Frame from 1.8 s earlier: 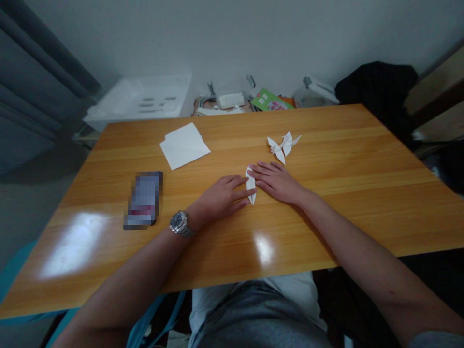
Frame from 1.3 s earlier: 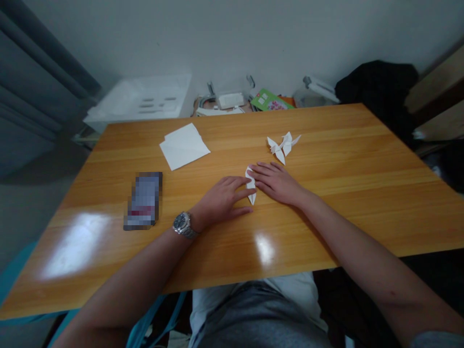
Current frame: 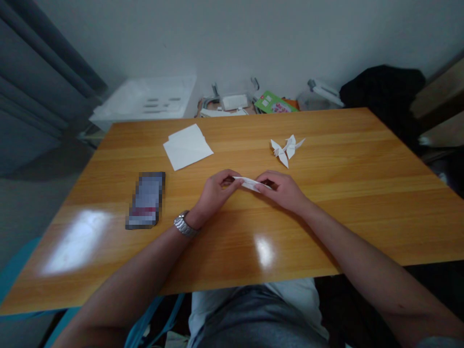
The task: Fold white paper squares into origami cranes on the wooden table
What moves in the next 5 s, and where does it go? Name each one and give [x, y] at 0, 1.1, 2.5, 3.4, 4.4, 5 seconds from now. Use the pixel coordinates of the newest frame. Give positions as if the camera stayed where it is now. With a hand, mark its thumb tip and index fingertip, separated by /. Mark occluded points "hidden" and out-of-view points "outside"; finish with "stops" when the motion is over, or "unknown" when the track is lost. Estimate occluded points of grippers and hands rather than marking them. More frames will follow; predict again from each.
right hand: [255, 186]/[255, 186] [253, 184]/[249, 190] [251, 188]/[249, 189] [252, 186]/[252, 191] [252, 186]/[250, 190] [250, 188]/[248, 193]

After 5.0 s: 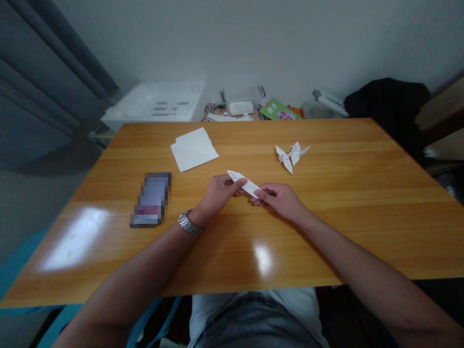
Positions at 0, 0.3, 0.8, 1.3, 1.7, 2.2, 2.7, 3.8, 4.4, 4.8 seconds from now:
partly folded white origami paper: [246, 185] [248, 179] [257, 182] [256, 188] stops
left hand: [248, 180]/[245, 185] [246, 179]/[246, 182] [253, 199]/[258, 184] [253, 202]/[258, 188] [251, 201]/[257, 186] [252, 204]/[257, 188] [252, 202]/[257, 188] stops
right hand: [253, 192]/[251, 197] [256, 187]/[253, 191] [260, 188]/[257, 180] [262, 192]/[254, 184] [262, 194]/[253, 187] [261, 192]/[253, 182] [259, 194]/[254, 184] [261, 190]/[252, 179] [263, 194]/[253, 186] [261, 195]/[254, 192]

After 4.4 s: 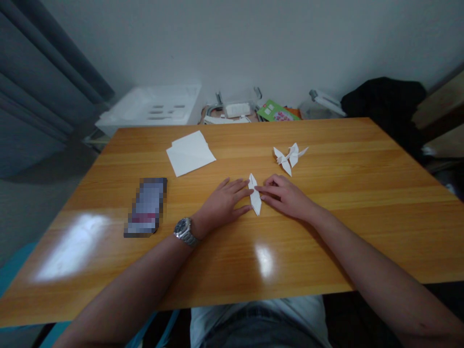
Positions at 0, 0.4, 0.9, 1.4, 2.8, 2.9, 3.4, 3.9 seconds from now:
left hand: [250, 208]/[254, 191] [249, 205]/[253, 192] [248, 201]/[253, 192] [252, 201]/[253, 194] [250, 195]/[249, 196] stops
right hand: [263, 197]/[253, 190] [261, 198]/[254, 196] [260, 196]/[254, 195] [259, 197]/[253, 196] [254, 193]/[257, 196] stops

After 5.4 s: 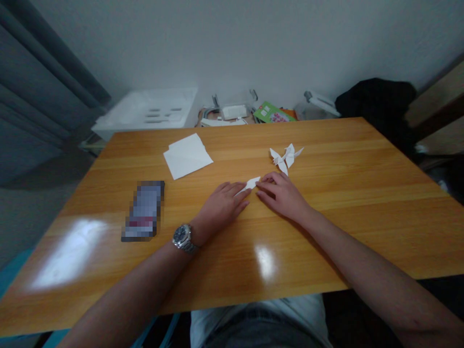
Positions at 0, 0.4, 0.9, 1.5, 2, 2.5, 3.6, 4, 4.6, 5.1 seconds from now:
right hand: [259, 192]/[255, 186] [256, 196]/[249, 183] [255, 201]/[246, 183] [253, 202]/[245, 182] [253, 199]/[248, 179] [255, 196]/[252, 176] [257, 196]/[250, 192] [257, 197]/[251, 195] [257, 196]/[253, 194] [261, 190]/[253, 187]

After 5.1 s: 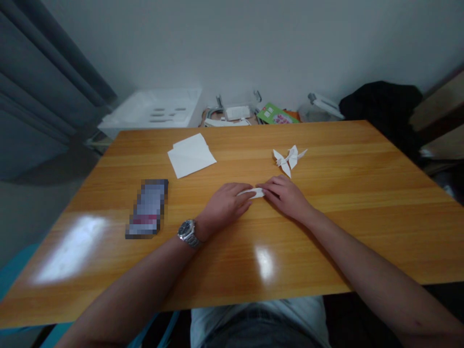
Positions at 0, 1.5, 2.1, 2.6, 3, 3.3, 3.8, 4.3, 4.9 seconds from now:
right hand: [263, 191]/[255, 187] [259, 198]/[252, 195] [257, 202]/[253, 202] [259, 198]/[254, 198] [257, 201]/[253, 200] [257, 200]/[254, 199] [253, 197]/[255, 200] [253, 195]/[256, 197] [253, 194]/[254, 187]

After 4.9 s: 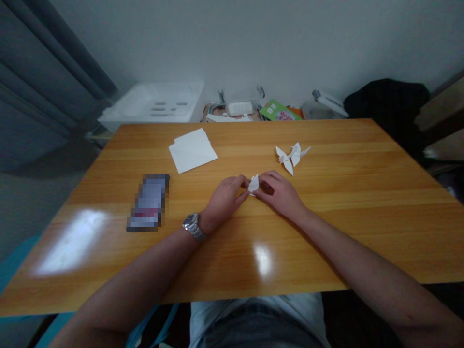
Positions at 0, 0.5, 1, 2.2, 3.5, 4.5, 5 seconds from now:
left hand: [249, 192]/[250, 188] [249, 191]/[250, 183] [250, 191]/[253, 185] [251, 195]/[255, 184] [251, 201]/[257, 190] stops
right hand: [254, 191]/[255, 184] [256, 190]/[256, 172] [256, 190]/[251, 179] [258, 189]/[256, 187] [260, 192]/[254, 183] [256, 202]/[249, 182] [256, 201]/[252, 180]

